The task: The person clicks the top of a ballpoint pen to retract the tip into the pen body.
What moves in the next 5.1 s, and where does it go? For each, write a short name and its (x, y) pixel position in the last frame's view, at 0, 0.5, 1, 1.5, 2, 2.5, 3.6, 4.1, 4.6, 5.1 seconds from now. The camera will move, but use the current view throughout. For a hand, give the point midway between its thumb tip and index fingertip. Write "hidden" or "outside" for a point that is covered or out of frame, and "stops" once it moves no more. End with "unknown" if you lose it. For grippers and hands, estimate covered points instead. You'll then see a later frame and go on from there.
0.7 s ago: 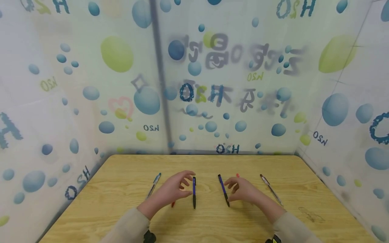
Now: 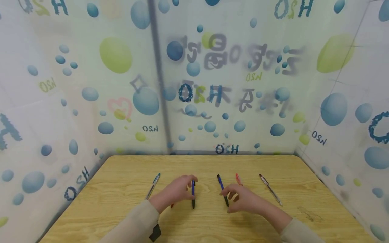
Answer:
blue pen with black grip: (193, 193) (193, 192) (197, 193) (198, 194) (197, 193) (201, 180) (210, 173) stops
left hand: (193, 190) (196, 197) (195, 199) (195, 201) (192, 200) (197, 188) (206, 179) stops
right hand: (220, 202) (221, 209) (221, 211) (219, 202) (213, 189) (214, 176) (212, 160) stops

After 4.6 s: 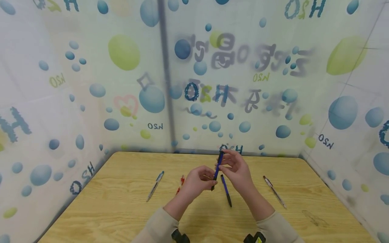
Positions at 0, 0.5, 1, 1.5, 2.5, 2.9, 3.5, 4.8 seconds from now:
blue pen with black grip: (217, 170) (217, 171) (217, 172) (217, 172) (202, 173) (199, 179) (196, 183) (196, 190)
left hand: (213, 178) (213, 179) (213, 180) (213, 178) (201, 174) (198, 180) (195, 186) (194, 194)
right hand: (217, 159) (217, 159) (218, 160) (218, 158) (220, 180) (219, 196) (220, 205) (220, 213)

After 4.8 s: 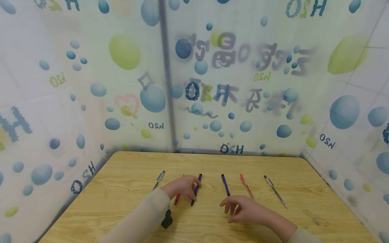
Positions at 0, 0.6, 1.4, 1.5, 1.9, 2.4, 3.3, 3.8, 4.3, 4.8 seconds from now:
red pen with red grip: (177, 198) (177, 198) (179, 190) (180, 190) (180, 190) (182, 189) (192, 177) (197, 173) (203, 175) (207, 176)
left hand: (195, 194) (191, 189) (180, 192) (180, 193) (180, 194) (178, 193) (189, 183) (194, 180) (200, 184) (203, 183)
right hand: (220, 213) (215, 205) (206, 207) (206, 207) (204, 207) (200, 200) (202, 179) (204, 169) (205, 162) (206, 163)

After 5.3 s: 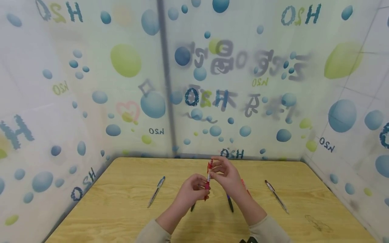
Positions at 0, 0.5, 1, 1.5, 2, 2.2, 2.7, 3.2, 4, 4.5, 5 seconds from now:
red pen with red grip: (208, 180) (209, 180) (210, 180) (207, 179) (197, 182) (193, 182) (184, 182) (179, 183) (176, 187) (178, 189) (179, 189)
left hand: (206, 185) (206, 186) (206, 187) (202, 189) (193, 190) (190, 189) (180, 188) (176, 188) (174, 193) (175, 195) (174, 198)
right hand: (207, 166) (207, 166) (207, 167) (208, 167) (210, 174) (211, 180) (214, 199) (214, 211) (210, 223) (210, 224) (211, 215)

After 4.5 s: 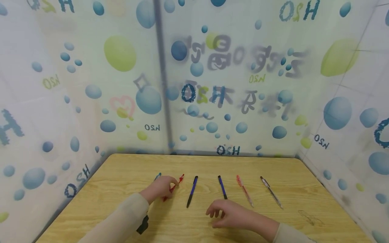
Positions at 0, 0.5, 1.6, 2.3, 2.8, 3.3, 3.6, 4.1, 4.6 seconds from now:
clear pen with light blue top: (158, 177) (158, 177) (153, 187) (155, 187) (159, 186) (170, 180) (178, 177) (189, 170) (200, 172)
left hand: (171, 192) (169, 195) (151, 190) (150, 194) (151, 192) (164, 188) (172, 184) (185, 179) (195, 182)
right hand: (206, 221) (207, 212) (192, 204) (192, 204) (190, 196) (191, 186) (193, 178) (199, 168) (205, 160)

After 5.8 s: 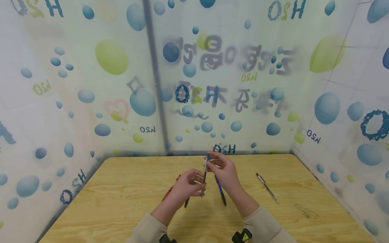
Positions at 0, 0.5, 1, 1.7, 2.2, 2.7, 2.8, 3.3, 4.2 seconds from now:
clear pen with light blue top: (205, 175) (205, 176) (204, 176) (205, 174) (195, 174) (184, 176) (179, 178) (164, 182) (154, 184)
left hand: (202, 181) (202, 182) (202, 181) (202, 181) (191, 180) (179, 178) (176, 179) (163, 185) (150, 190)
right hand: (204, 158) (203, 159) (203, 159) (204, 158) (205, 164) (211, 178) (213, 182) (221, 195) (227, 207)

